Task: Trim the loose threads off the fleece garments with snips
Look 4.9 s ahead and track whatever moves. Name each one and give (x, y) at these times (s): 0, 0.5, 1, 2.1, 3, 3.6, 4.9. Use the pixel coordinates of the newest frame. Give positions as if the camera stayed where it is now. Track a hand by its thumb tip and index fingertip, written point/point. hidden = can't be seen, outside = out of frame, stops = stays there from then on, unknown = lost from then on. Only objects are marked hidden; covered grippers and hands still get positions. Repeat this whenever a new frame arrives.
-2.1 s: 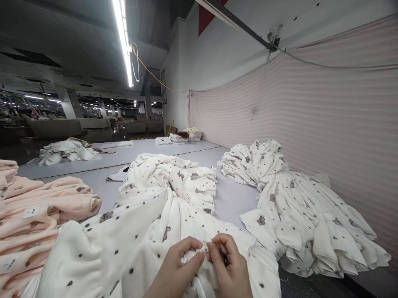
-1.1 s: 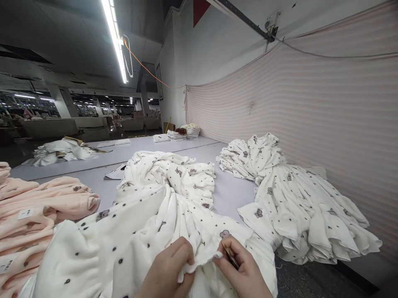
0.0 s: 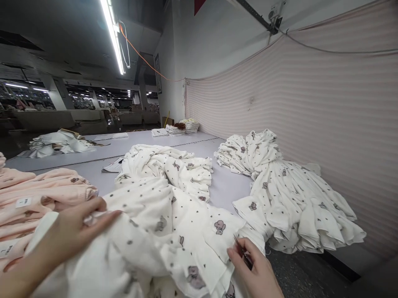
black thread snips: (244, 256) (229, 254) (250, 258) (228, 231) (233, 232) (258, 252) (259, 247)
white bear-print fleece garment: (134, 252) (126, 255) (170, 222) (170, 222) (170, 222) hidden hidden
white bear-print fleece garment: (208, 236) (208, 236) (229, 228) (228, 217) (231, 223) (232, 233) (260, 248)
left hand: (122, 216)/(107, 221) (144, 232)/(170, 217) (213, 247)/(209, 241) (219, 226)/(219, 229) (219, 230)/(222, 225) (193, 238)/(199, 243) (220, 253)/(217, 259)
right hand: (229, 247)/(235, 255) (226, 247)/(220, 238) (235, 246)/(229, 245) (222, 228)/(218, 224) (225, 229)/(222, 238) (251, 245)/(250, 235) (250, 242)/(248, 239)

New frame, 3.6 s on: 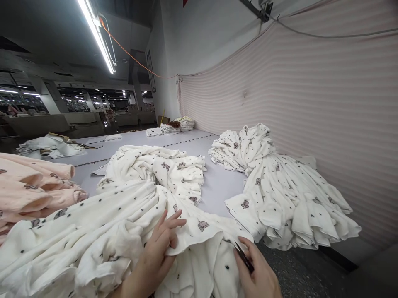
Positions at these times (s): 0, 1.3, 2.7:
black thread snips: (244, 257) (242, 254) (225, 262)
white bear-print fleece garment: (196, 248) (213, 265) (203, 256)
left hand: (170, 246)/(174, 253) (198, 263)/(192, 271) (191, 257)/(205, 256)
right hand: (236, 250)/(237, 238) (232, 248)/(231, 244) (215, 257)/(211, 257)

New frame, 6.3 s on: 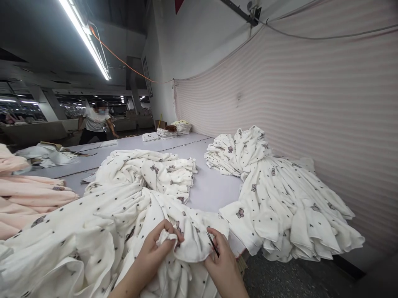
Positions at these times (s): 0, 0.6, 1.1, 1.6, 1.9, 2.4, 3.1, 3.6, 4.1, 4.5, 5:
black thread snips: (213, 244) (206, 244) (197, 245) (188, 246) (184, 256) (197, 252) (198, 253) (199, 246) (224, 250) (234, 259) (209, 252)
white bear-print fleece garment: (183, 244) (175, 250) (160, 244) (160, 248) (162, 258) (171, 260) (174, 257) (177, 258) (175, 260) (174, 261) hidden
left hand: (175, 236)/(172, 240) (168, 252)/(172, 249) (167, 246)/(170, 246) (167, 245)/(171, 245) (167, 245)/(170, 248) (173, 239)/(175, 246) (182, 235)/(182, 243) (189, 238)/(188, 247) unknown
right hand: (209, 252)/(209, 230) (198, 239)/(197, 237) unknown

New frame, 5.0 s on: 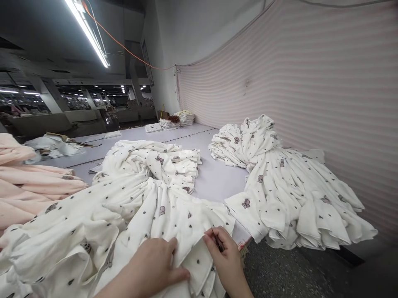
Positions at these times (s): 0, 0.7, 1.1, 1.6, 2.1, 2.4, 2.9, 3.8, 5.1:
black thread snips: (218, 240) (202, 248) (201, 241) (193, 246) (195, 246) (191, 244) (194, 241) (190, 260) (225, 241)
white bear-print fleece garment: (187, 244) (168, 251) (169, 249) (161, 250) (163, 248) (163, 248) (166, 250) (154, 269) (141, 250)
left hand: (181, 262)/(173, 256) (151, 233)/(148, 239) (171, 247)/(177, 251) (169, 240)/(174, 242) (174, 233)/(176, 236) (178, 237)/(183, 239) (179, 241)/(182, 242) (142, 251)/(137, 264) (153, 236)/(164, 224)
right hand: (208, 235)/(206, 241) (197, 246)/(195, 235) (192, 238)/(189, 239) (184, 241)/(180, 244) (183, 241)/(183, 234) (180, 241)/(177, 233) (184, 237)/(181, 238) (178, 260)/(178, 246) (219, 237)/(216, 235)

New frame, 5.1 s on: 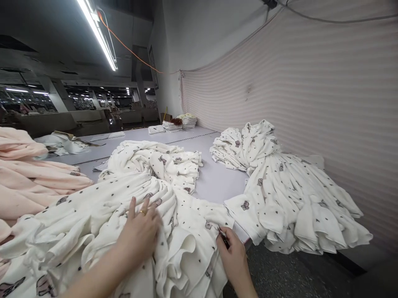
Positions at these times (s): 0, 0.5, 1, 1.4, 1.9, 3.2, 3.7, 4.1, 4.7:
black thread snips: (224, 238) (210, 249) (213, 245) (211, 239) (196, 245) (229, 244) (219, 266) (218, 260) (206, 249)
white bear-print fleece garment: (146, 240) (127, 231) (127, 231) hidden hidden hidden hidden hidden hidden
white bear-print fleece garment: (196, 244) (188, 247) (183, 243) (186, 246) (180, 247) hidden (143, 233) (143, 233) hidden
white bear-print fleece garment: hidden hidden hidden hidden hidden (209, 222) (195, 252) (188, 254) (186, 257)
left hand: (156, 230)/(166, 220) (177, 238)/(181, 237) (163, 231)/(157, 239) (177, 242)/(181, 244) (184, 237)/(186, 238) unknown
right hand: (219, 234)/(215, 233) (203, 250)/(205, 235) (203, 239)/(202, 241) (199, 231)/(200, 237) (192, 243)/(186, 237) (219, 240)/(220, 243) (214, 253)/(211, 255) (212, 256)/(208, 251) (197, 240)/(195, 242)

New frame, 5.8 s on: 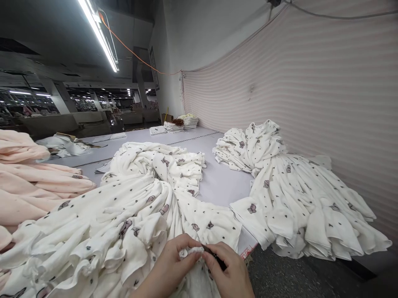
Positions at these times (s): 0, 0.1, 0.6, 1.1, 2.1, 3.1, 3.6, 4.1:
black thread snips: (215, 257) (219, 254) (217, 258) (218, 260) hidden (216, 257) (220, 248) (232, 249)
white bear-print fleece garment: (196, 265) (196, 265) (196, 267) (196, 267) (194, 266) (196, 265) (200, 268) (157, 250)
left hand: (200, 250)/(203, 249) (199, 249)/(203, 247) (198, 255)/(204, 246) (198, 250)/(201, 249) (195, 244)/(197, 239) (200, 245)/(200, 236) (204, 262)/(207, 244) (161, 206)/(160, 206)
right hand: (205, 251)/(202, 250) (207, 251)/(204, 251) (206, 250)/(207, 259) (209, 255)/(206, 256) unknown

